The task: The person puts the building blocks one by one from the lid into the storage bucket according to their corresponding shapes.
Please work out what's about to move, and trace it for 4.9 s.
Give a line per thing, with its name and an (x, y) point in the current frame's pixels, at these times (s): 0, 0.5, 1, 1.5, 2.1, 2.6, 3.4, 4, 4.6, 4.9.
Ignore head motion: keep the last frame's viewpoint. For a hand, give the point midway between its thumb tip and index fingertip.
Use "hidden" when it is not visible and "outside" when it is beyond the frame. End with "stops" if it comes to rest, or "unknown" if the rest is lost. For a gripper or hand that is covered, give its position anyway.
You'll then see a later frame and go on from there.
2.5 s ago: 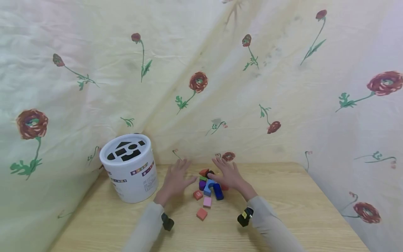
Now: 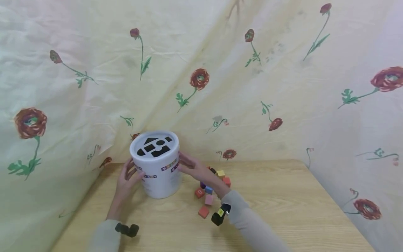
white shape-sorter bucket: (157, 165) (170, 163) (175, 163) stops
left hand: (144, 162) (158, 162) (163, 162) (164, 162) (156, 148) (168, 144) stops
right hand: (184, 158) (198, 158) (203, 158) unknown

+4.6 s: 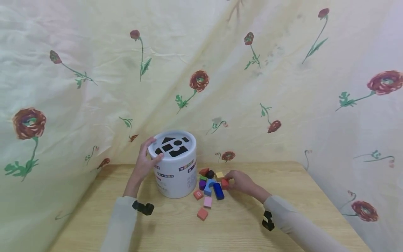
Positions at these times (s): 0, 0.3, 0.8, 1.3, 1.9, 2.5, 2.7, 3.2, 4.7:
red cube block: (225, 184) (225, 183) (223, 173) (215, 150) (188, 137) (174, 141) (171, 141) (167, 144) hidden
right hand: (232, 184) (232, 183) (231, 172) (223, 149) (196, 136) (181, 140) (178, 141) (174, 143) (197, 142)

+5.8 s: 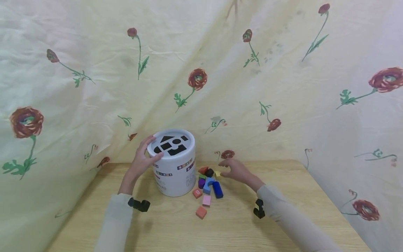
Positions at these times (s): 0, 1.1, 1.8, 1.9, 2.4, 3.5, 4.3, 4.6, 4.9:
yellow cube block: (218, 174) (219, 174) (218, 175) (218, 176) (220, 169) (193, 140) (171, 141) (168, 141) (165, 143)
right hand: (227, 170) (227, 175) (228, 176) (228, 176) (230, 170) (204, 139) (181, 139) (178, 140) (175, 141)

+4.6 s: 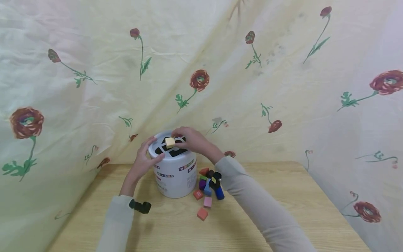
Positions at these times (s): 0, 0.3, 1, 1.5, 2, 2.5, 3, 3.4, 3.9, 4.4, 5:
right hand: (179, 141) (177, 142) (178, 143) (188, 142) (205, 143) (215, 157) (221, 176) (224, 185) (224, 190) stops

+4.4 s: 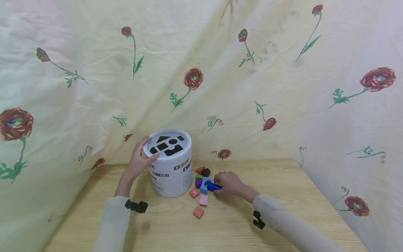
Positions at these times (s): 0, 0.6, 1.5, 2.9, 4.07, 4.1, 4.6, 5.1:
dark blue cylinder block: (214, 186) (212, 186) (212, 181) (184, 135) (173, 136) (173, 136) hidden hidden
right hand: (221, 188) (218, 189) (220, 184) (192, 134) (181, 135) (181, 135) (182, 135) (186, 136)

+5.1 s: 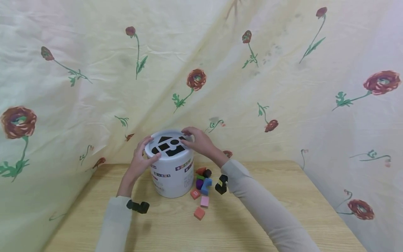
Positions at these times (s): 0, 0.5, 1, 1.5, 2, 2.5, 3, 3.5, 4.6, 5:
right hand: (188, 137) (197, 140) (205, 162) (209, 181) (211, 194) (211, 202) (211, 203) (210, 204) (211, 207) (213, 209)

